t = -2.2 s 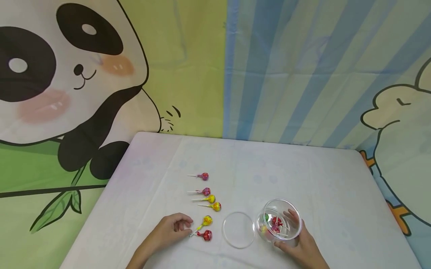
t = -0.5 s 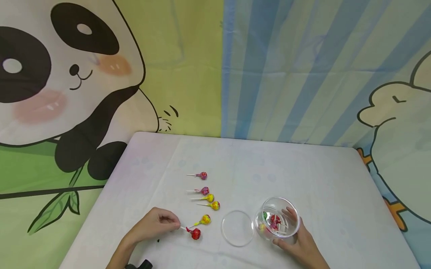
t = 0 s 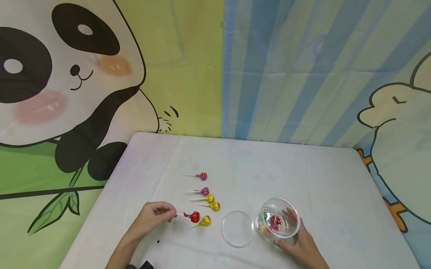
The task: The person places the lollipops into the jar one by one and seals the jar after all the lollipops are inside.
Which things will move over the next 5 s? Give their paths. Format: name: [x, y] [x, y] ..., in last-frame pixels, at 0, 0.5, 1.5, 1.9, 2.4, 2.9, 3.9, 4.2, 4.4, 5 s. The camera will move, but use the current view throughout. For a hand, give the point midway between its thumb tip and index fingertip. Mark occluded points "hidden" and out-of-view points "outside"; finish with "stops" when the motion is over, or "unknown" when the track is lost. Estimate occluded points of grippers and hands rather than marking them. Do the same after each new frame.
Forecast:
red lollipop: [194, 217] [206, 207] [242, 203] [257, 212] [266, 210] [269, 221] stops
left hand: [173, 214] [186, 206] [223, 198] [238, 202] [247, 201] [251, 198] [196, 210] [190, 215] [190, 215] [190, 226]

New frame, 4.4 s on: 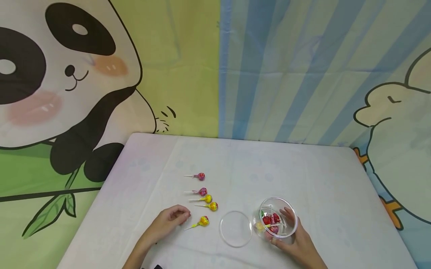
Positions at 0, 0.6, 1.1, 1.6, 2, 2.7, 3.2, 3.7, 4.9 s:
yellow lollipop: [203, 221] [203, 222] [205, 220] [203, 219] [203, 216] [205, 214] [223, 206] [249, 210] [266, 210]
left hand: [188, 216] [188, 226] [190, 223] [191, 220] [190, 218] [192, 214] [208, 205] [231, 207] [255, 191]

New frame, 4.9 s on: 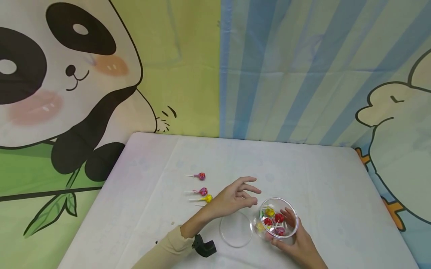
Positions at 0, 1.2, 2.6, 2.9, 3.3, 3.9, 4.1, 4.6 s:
purple-pink lollipop: [203, 191] [203, 191] [203, 191] [202, 191] [206, 186] [216, 190] [222, 194] [241, 202]
left hand: [256, 191] [190, 187] [189, 193] [188, 193] [190, 188] [199, 191] [205, 194] [225, 199]

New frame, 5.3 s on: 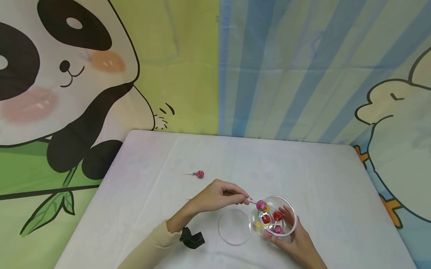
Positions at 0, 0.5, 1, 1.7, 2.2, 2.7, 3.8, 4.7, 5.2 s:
purple-pink lollipop: [261, 205] [271, 214] stops
pink lollipop: [199, 174] [199, 174] [199, 174] [199, 174] [199, 174] [199, 174] [204, 174] [242, 195] [261, 201]
left hand: [245, 200] [254, 196] [233, 188] [214, 178] [191, 170] [190, 175] [194, 172] [226, 190] [244, 195]

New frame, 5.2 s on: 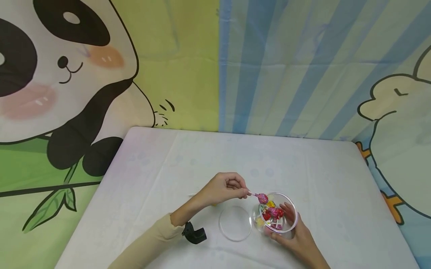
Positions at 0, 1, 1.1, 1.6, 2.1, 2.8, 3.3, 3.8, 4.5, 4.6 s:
pink lollipop: [262, 198] [271, 217] stops
yellow lollipop: [207, 193] [207, 193] [207, 193] [207, 193] [207, 193] [207, 193] [207, 192] [205, 188] [213, 189] [217, 189]
left hand: [244, 193] [240, 184] [235, 184] [213, 188] [192, 193] [190, 197] [191, 191] [190, 186] [197, 186] [199, 187]

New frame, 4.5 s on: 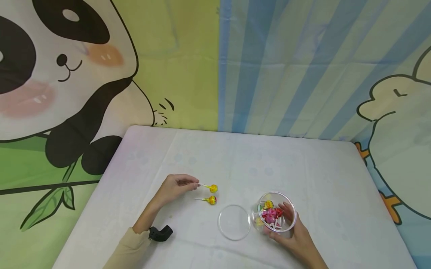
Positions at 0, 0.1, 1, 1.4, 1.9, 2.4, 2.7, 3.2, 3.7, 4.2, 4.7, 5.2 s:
yellow lollipop: [212, 188] [216, 189] [265, 203] stops
yellow and red lollipop: [211, 200] [211, 200] [211, 200] [211, 200] [211, 200] [211, 200] [211, 200] [211, 200] [213, 200] [219, 198] [227, 203] [247, 198]
left hand: [196, 186] [198, 186] [246, 196] [249, 194] [221, 192] [195, 195] [198, 197] [197, 200] [199, 202] [209, 200] [214, 202] [233, 198]

